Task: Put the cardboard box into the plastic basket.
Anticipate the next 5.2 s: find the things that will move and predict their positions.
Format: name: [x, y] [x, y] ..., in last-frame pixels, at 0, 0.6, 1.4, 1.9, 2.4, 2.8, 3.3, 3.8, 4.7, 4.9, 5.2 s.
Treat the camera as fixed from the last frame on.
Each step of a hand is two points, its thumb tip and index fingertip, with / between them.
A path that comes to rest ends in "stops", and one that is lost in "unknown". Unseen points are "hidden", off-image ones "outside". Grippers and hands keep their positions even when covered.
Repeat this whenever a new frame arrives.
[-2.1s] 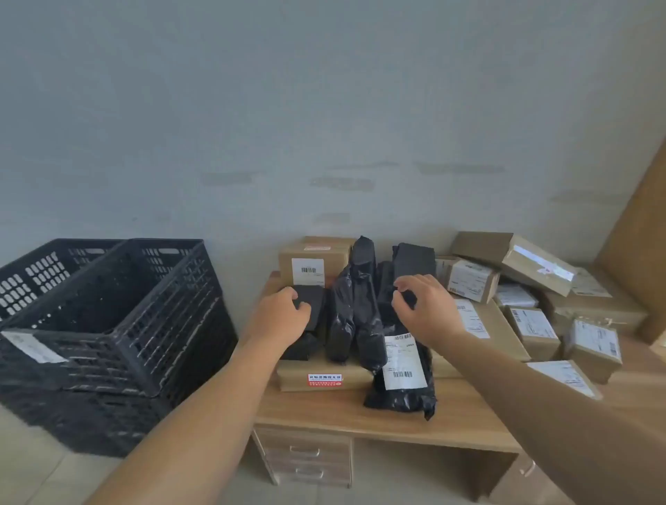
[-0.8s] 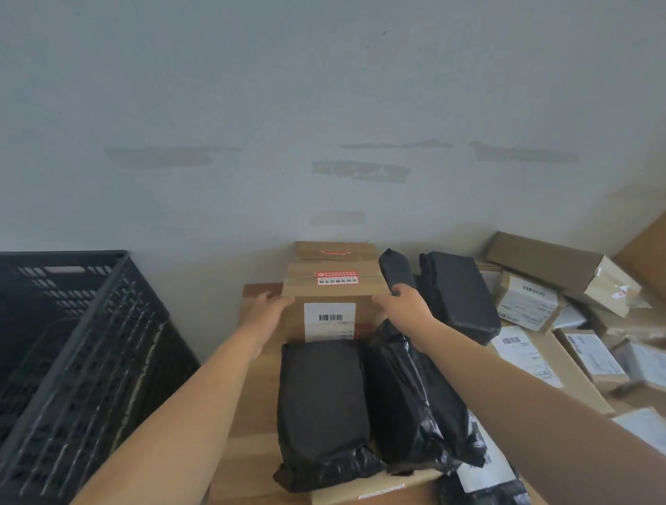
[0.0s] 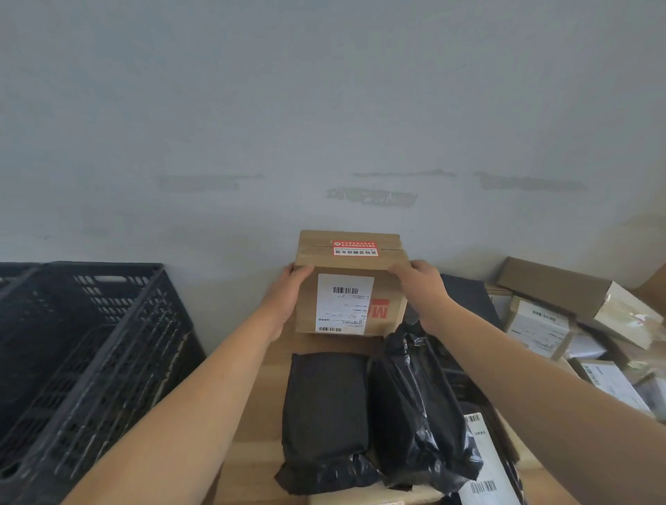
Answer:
cardboard box with red logo: [350, 283] [446, 340] [462, 381] [470, 381] [505, 294] [520, 379] [567, 437] [554, 457] [623, 475] [598, 497] outside
left hand: [310, 262]/[314, 263] [375, 320]/[384, 320] [410, 377]/[400, 362] [397, 378]/[369, 360] [492, 432]/[380, 362] outside/[429, 408] outside/[425, 425] outside/[435, 452] outside/[492, 443] outside/[478, 476] outside
right hand: [394, 265]/[395, 267] [531, 327]/[525, 307] [468, 407]/[409, 303] [465, 402]/[403, 300] [624, 348]/[608, 282] [625, 453]/[591, 368] outside outside outside outside outside

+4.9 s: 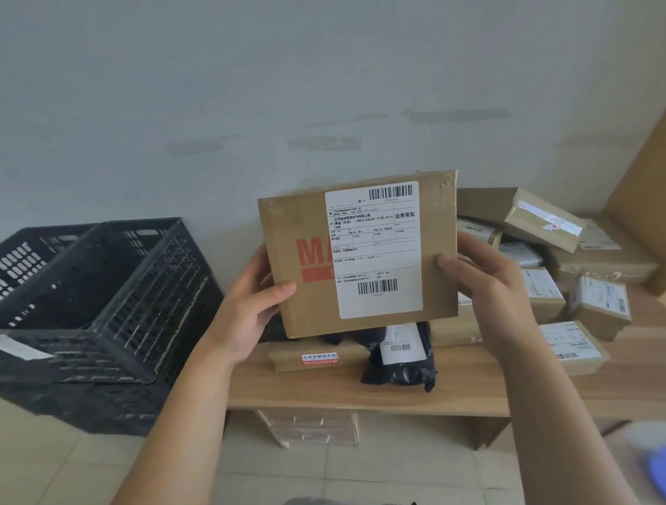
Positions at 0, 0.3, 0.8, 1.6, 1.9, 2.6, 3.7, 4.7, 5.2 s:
cardboard box with red logo: [359, 254] [262, 303] outside outside outside outside [83, 268] [145, 256] [139, 262]
left hand: [294, 287]/[294, 247] [192, 347]/[199, 297] outside outside outside outside [56, 266]/[65, 267] [126, 264]/[128, 263] [105, 259]/[112, 271]
right hand: [444, 260]/[435, 228] [352, 305]/[335, 274] [100, 453]/[57, 426] outside outside outside [112, 273]/[114, 268] [157, 262]/[169, 260] [122, 264]/[135, 273]

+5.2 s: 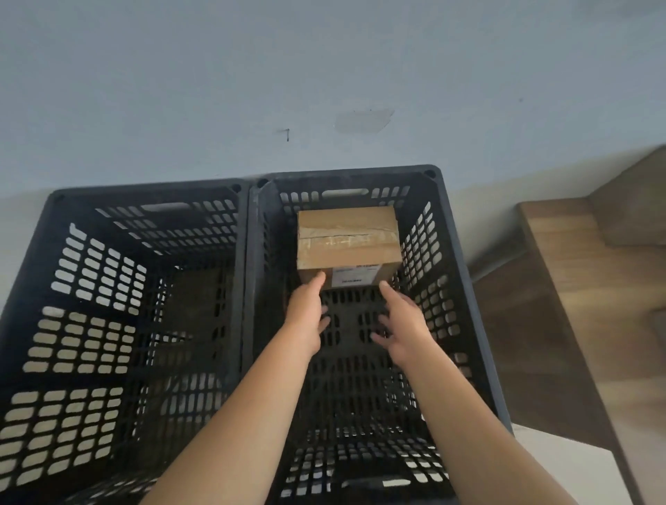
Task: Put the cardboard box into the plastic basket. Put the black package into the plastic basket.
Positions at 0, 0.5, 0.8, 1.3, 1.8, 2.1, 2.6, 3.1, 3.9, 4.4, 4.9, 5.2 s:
left hand: [325, 273]/[320, 284] [289, 473]/[308, 457] outside outside outside outside outside outside outside unknown
right hand: [377, 286]/[382, 291] [451, 487]/[424, 462] outside outside outside outside outside outside outside outside outside outside

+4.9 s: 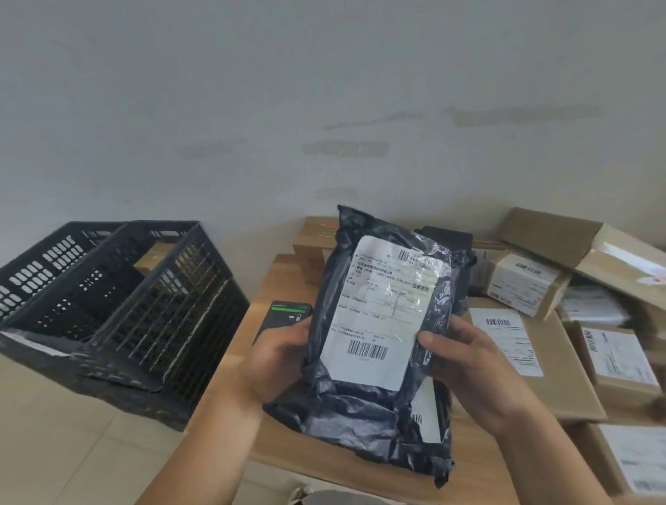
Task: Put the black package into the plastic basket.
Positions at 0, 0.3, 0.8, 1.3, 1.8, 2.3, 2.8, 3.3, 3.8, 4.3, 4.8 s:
black plastic package with white label: [369, 333] [397, 340] [404, 346] [403, 346] [376, 350] [224, 400] outside outside outside outside [60, 272]
left hand: [335, 317]/[366, 312] [344, 316]/[337, 266] [360, 351]/[351, 290] [350, 345]/[345, 289] [322, 352]/[320, 297] [183, 415]/[155, 367] outside outside outside outside [50, 277]/[59, 266]
right hand: [411, 342]/[404, 318] [452, 338]/[434, 312] [458, 341]/[444, 316] [458, 348]/[456, 295] [431, 350]/[439, 289] [278, 375]/[280, 308] outside outside outside [17, 314]/[15, 287] [111, 257]/[135, 246]

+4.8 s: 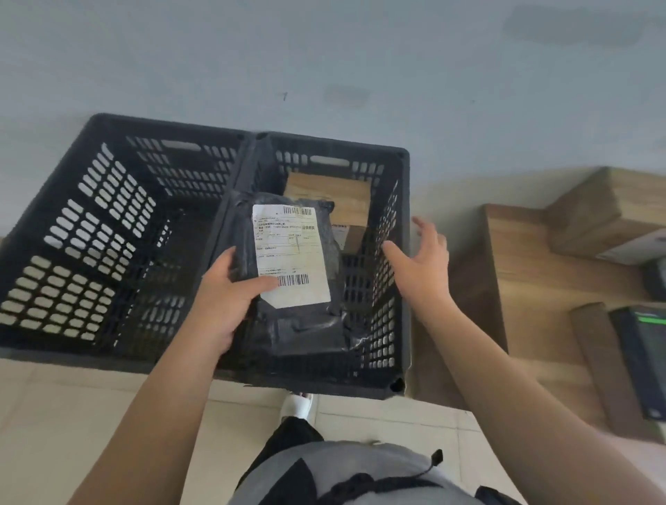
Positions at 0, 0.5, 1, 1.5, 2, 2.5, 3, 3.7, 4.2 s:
black plastic package with white label: [295, 271] [331, 302] [338, 295] [338, 284] [338, 287] [339, 285] [340, 278] [335, 286] [335, 286]
left hand: [280, 283]/[259, 250] [322, 297]/[306, 280] [329, 293]/[316, 277] [362, 297]/[358, 272] [357, 309]/[355, 283] [364, 284]/[355, 259] [359, 281]/[352, 250] [530, 430]/[553, 426] outside
right hand: [386, 240]/[412, 216] [389, 271]/[418, 252] [391, 272]/[421, 252] [392, 273]/[416, 255] [393, 272]/[410, 259] [392, 273]/[408, 262] [389, 267]/[413, 255] [619, 459]/[631, 435] outside

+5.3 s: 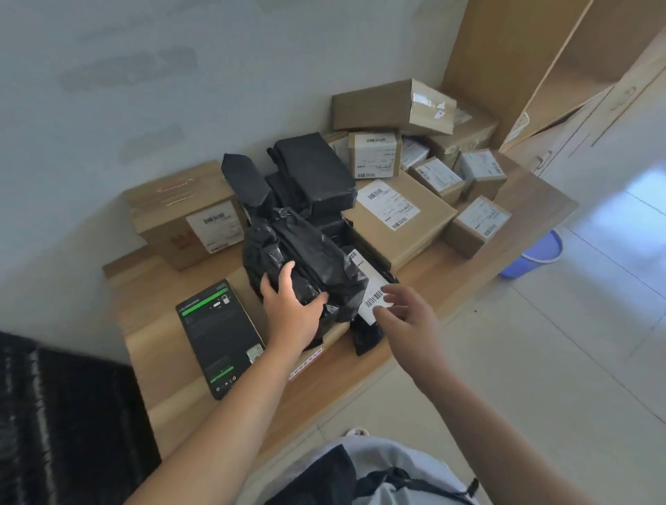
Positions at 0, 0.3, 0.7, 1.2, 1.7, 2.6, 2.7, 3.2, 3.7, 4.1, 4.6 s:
boxy black package with white label: [323, 255] [309, 259] [333, 254] [379, 217] [369, 188] [402, 162] [404, 164] [394, 200] [329, 353] outside outside
crinkled black plastic package: [279, 273] [270, 282] [275, 285] [321, 302] stops
left hand: [324, 293]/[294, 262] [316, 302]/[283, 270] [315, 292]/[281, 268] [390, 230]/[363, 156] [394, 215]/[353, 192] [436, 181]/[399, 168] [442, 181]/[396, 170] [426, 229]/[381, 214] [369, 430]/[318, 397] outside outside
right hand: [377, 305]/[380, 286] [317, 281]/[333, 244] [349, 264]/[356, 234] [414, 214]/[377, 176] [416, 151]/[392, 92] [483, 165]/[446, 121] [480, 170]/[445, 126] [480, 204]/[441, 166] [422, 355]/[371, 309] outside outside

